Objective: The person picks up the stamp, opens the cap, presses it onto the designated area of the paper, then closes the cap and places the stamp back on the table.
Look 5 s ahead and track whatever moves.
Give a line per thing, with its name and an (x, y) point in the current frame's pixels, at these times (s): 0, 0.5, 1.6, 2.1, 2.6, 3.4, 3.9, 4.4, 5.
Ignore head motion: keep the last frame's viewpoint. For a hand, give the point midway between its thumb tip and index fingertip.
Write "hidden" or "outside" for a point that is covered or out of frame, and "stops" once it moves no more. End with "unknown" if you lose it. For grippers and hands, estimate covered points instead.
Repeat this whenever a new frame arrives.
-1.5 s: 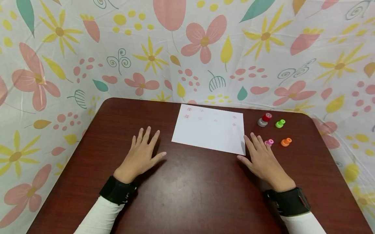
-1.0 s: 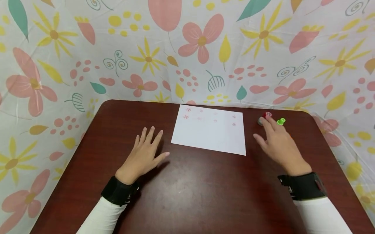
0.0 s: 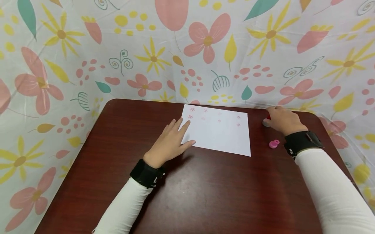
red and gray stamp: (268, 119) (269, 119) (248, 115) (231, 119) (223, 123) (220, 123) (218, 123) (218, 119) (197, 118)
gray stamp cap: (266, 124) (266, 123) (239, 115) (219, 119) (211, 123) (208, 122) (204, 121) (183, 112) (174, 108)
left hand: (197, 132) (205, 129) (224, 116) (221, 112) (219, 120) (216, 121) (213, 119) (192, 110) (183, 107)
right hand: (273, 117) (275, 119) (254, 115) (236, 120) (227, 124) (223, 125) (222, 124) (223, 120) (200, 118)

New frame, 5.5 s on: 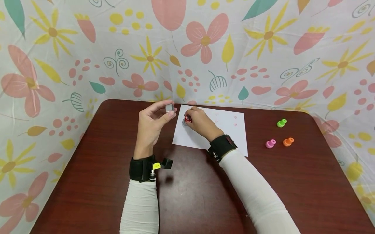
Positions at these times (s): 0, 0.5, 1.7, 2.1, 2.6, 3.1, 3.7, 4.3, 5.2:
red and gray stamp: (187, 120) (185, 120) (185, 120) (185, 120) (185, 120) (191, 117) (207, 119) (212, 121) (210, 123)
gray stamp cap: (169, 109) (169, 109) (168, 110) (167, 109) (167, 110) (171, 110) (179, 112) (191, 117) (198, 120)
left hand: (178, 107) (179, 108) (177, 108) (176, 108) (176, 108) (180, 109) (188, 112) (200, 118) (208, 121)
right hand: (191, 119) (190, 122) (189, 123) (188, 123) (188, 122) (195, 117) (212, 120) (215, 122) (213, 123)

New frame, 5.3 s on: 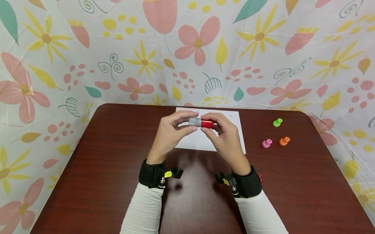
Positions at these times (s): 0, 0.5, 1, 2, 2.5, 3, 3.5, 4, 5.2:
red and gray stamp: (205, 124) (207, 124) (202, 124) (147, 106) (140, 108) stops
gray stamp cap: (193, 122) (195, 124) (193, 124) hidden hidden (142, 114) (142, 115) hidden (142, 116)
left hand: (203, 122) (206, 123) (202, 120) (155, 107) (147, 109) (147, 110) (146, 109) (146, 106) (179, 140)
right hand: (207, 124) (208, 123) (207, 122) (203, 127) (201, 134) (202, 140) (204, 139) (222, 126) (280, 116)

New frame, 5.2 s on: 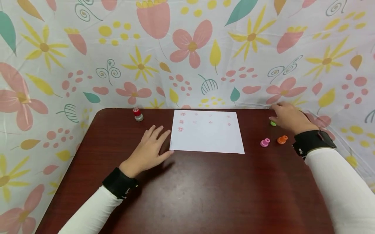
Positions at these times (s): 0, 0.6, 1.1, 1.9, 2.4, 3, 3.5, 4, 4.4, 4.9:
green stamp: (274, 122) (275, 121) (275, 122) (260, 108) (239, 114) (214, 130) (211, 128) (210, 126) (213, 122) (203, 124)
green stamp cap: (273, 124) (274, 123) (274, 124) (256, 110) (232, 114) (207, 129) (204, 127) (202, 126) (189, 119) (179, 117)
left hand: (177, 141) (198, 157) (203, 155) (194, 130) (202, 124) (213, 126) (213, 128) (210, 127) (198, 120) (188, 117)
right hand: (276, 114) (279, 123) (279, 123) (263, 110) (242, 115) (220, 130) (216, 131) (215, 129) (218, 127) (209, 126)

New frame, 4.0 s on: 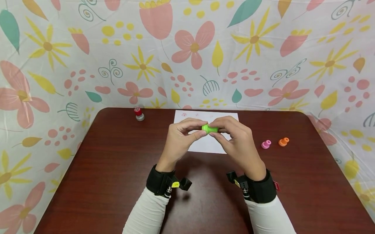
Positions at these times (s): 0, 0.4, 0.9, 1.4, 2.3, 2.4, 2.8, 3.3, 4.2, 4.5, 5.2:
green stamp: (212, 129) (216, 126) (206, 125) (199, 125) (195, 127) (195, 128) (195, 128) (195, 128) (202, 120) (203, 121) (200, 124)
green stamp cap: (204, 129) (191, 122) (182, 119) (177, 116) (174, 116) (174, 117) (174, 116) (173, 116) (183, 119) (186, 120) (193, 124)
left hand: (211, 128) (200, 122) (190, 118) (185, 116) (182, 116) (182, 116) (181, 116) (181, 116) (190, 119) (193, 120) (200, 123)
right hand: (216, 131) (220, 128) (210, 127) (203, 126) (201, 128) (201, 128) (202, 127) (202, 127) (205, 122) (206, 124) (204, 126)

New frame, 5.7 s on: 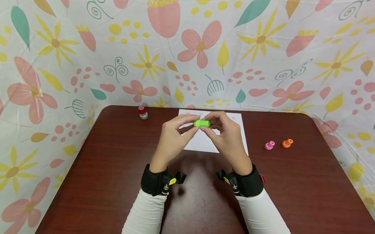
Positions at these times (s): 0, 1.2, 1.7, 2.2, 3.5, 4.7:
green stamp: (203, 123) (171, 111) (168, 111) stops
green stamp cap: (196, 124) hidden hidden hidden hidden (168, 117)
left hand: (206, 123) (179, 112) (174, 113) (175, 114) (189, 127) (209, 155)
right hand: (209, 124) (210, 123) (207, 134) (207, 142) (266, 122) (273, 144)

